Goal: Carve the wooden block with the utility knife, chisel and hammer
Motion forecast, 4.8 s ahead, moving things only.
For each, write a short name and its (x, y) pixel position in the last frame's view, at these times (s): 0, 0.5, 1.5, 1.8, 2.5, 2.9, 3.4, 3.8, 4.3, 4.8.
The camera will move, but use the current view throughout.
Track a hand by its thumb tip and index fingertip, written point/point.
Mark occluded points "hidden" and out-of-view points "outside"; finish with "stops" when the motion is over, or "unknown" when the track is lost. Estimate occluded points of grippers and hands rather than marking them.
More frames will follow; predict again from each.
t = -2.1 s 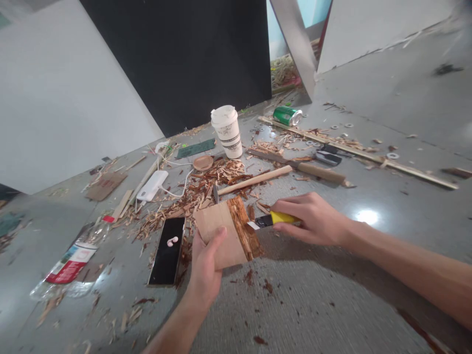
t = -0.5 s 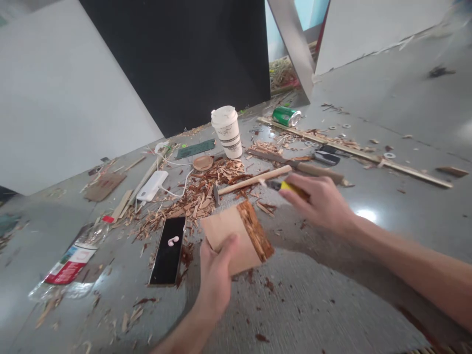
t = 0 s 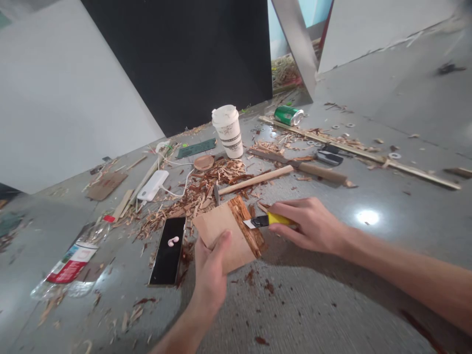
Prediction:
wooden block with bark edge: (229, 235) (230, 234) (233, 236) (236, 240) (234, 238) (258, 262) (230, 226) (239, 244) (230, 233) (228, 234)
yellow and black utility knife: (270, 219) (274, 207) (277, 211) (277, 223) (280, 214) (308, 162) (282, 213) (279, 216) (276, 208) (272, 230)
left hand: (229, 228)/(216, 216) (229, 227)/(216, 216) (228, 227)/(218, 218) (230, 233)/(218, 220) (231, 231)/(222, 222) (256, 255)/(245, 234) (235, 234)/(228, 220) (249, 251)/(237, 231) (227, 224)/(216, 217) (223, 224)/(213, 216)
right hand: (269, 228)/(280, 226) (273, 210)/(284, 213) (275, 218)/(285, 217) (276, 232)/(285, 226) (279, 224)/(285, 217) (300, 167)/(311, 178) (281, 223)/(284, 214) (279, 217)/(286, 211) (276, 214)/(285, 213) (273, 242)/(279, 233)

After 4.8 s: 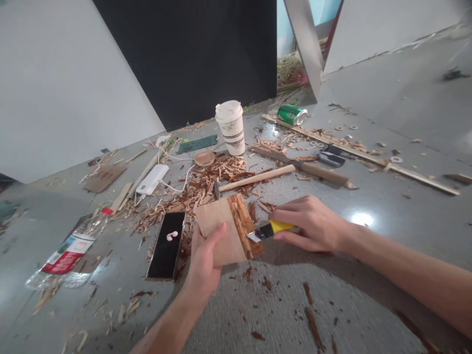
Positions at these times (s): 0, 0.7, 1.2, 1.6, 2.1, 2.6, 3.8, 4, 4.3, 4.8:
wooden block with bark edge: (228, 230) (229, 221) (236, 226) (239, 226) stops
yellow and black utility knife: (272, 228) (288, 187) (284, 214) (278, 215) (277, 218) (276, 218) (274, 224) (279, 213) (275, 219) (279, 215)
left hand: (224, 220)/(212, 212) (226, 221)/(214, 207) (243, 228)/(232, 216) (245, 232)/(233, 218) (244, 232)/(233, 220) (246, 230)/(240, 216) (245, 229)/(238, 215) (246, 229)/(239, 215) (246, 229)/(239, 215) (249, 229)/(244, 215)
right hand: (273, 239)/(280, 231) (284, 190)/(293, 196) (278, 220)/(281, 219) (274, 224)/(282, 220) (270, 230)/(280, 221) (271, 226)/(280, 220) (265, 231)/(277, 225) (272, 215)/(282, 218) (264, 228)/(276, 225) (271, 218)/(283, 219)

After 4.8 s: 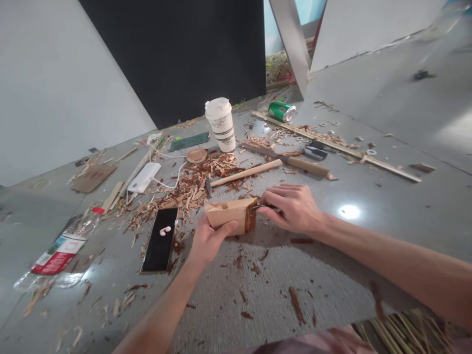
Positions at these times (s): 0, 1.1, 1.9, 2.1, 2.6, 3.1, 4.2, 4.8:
wooden block with bark edge: (232, 216) (230, 214) (235, 218) (237, 217) (204, 209) (212, 214) (223, 229) (224, 230)
yellow and black utility knife: (265, 206) (263, 216) (266, 225) (264, 225) (266, 228) (267, 204) (260, 212) (264, 203)
left hand: (239, 219)/(234, 208) (236, 216)/(229, 206) (240, 222)/(235, 211) (241, 223)/(236, 212) (195, 205)/(196, 199) (198, 207)/(202, 204) (222, 219)/(220, 207) (229, 226)/(224, 210)
right hand: (258, 208)/(270, 209) (254, 224)/(266, 216) (257, 219)/(260, 224) (257, 222)/(263, 228) (257, 225)/(263, 233) (259, 207)/(256, 203) (261, 215)/(250, 207) (266, 195)/(258, 186)

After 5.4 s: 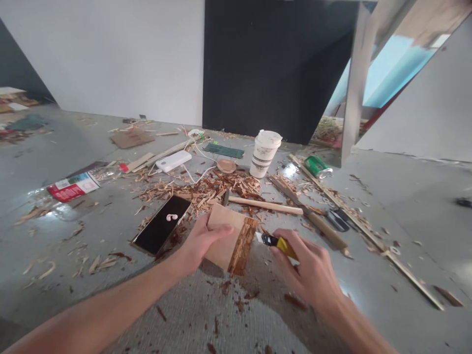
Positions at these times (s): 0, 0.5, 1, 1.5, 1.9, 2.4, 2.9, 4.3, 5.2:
wooden block with bark edge: (231, 240) (233, 244) (235, 246) (243, 257) (230, 237) (226, 232) (239, 258) (224, 231) (229, 237)
yellow and black utility knife: (280, 245) (277, 245) (276, 245) (340, 218) (275, 241) (263, 259) (304, 220) (269, 247) (276, 244)
left hand: (235, 226)/(228, 219) (238, 231)/(231, 221) (239, 235)/(232, 224) (248, 252)/(241, 236) (233, 222)/(225, 215) (228, 217)/(221, 212) (240, 235)/(230, 226) (226, 215)/(218, 210) (232, 221)/(223, 214)
right hand: (275, 247)/(272, 238) (274, 248)/(272, 242) (275, 249)/(273, 243) (336, 209)/(332, 210) (273, 244)/(268, 238) (262, 262)/(259, 258) (296, 228)/(292, 223) (267, 249)/(265, 244) (274, 244)/(270, 240)

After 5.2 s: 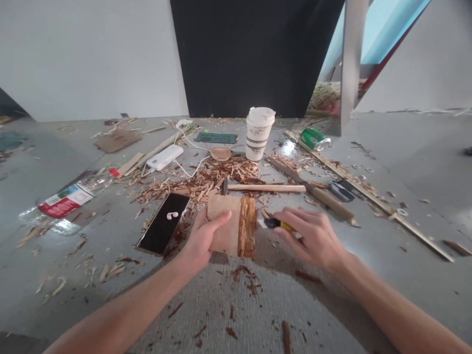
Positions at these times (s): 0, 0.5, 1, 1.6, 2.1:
wooden block with bark edge: (232, 226) (248, 255) (243, 237) (268, 234) (268, 235)
yellow and black utility knife: (280, 225) (310, 192) (288, 224) (301, 225) (300, 226)
left hand: (232, 210)/(223, 203) (248, 228)/(239, 221) (244, 222)/(240, 213) (173, 204)/(173, 211) (171, 212)/(170, 216)
right hand: (278, 226)/(274, 222) (299, 200)/(296, 196) (269, 226)/(271, 230) (273, 228)/(279, 228) (272, 228)/(279, 229)

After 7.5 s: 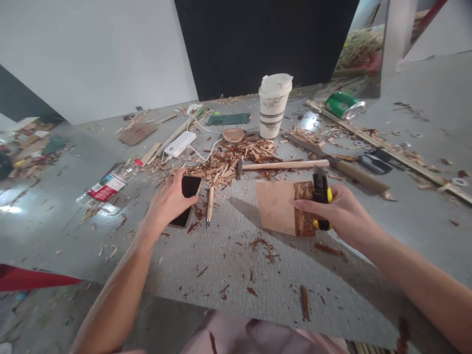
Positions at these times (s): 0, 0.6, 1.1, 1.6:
left hand: (198, 195)/(186, 169) (176, 204)/(176, 179) (174, 197)/(176, 180) (173, 199)/(175, 181)

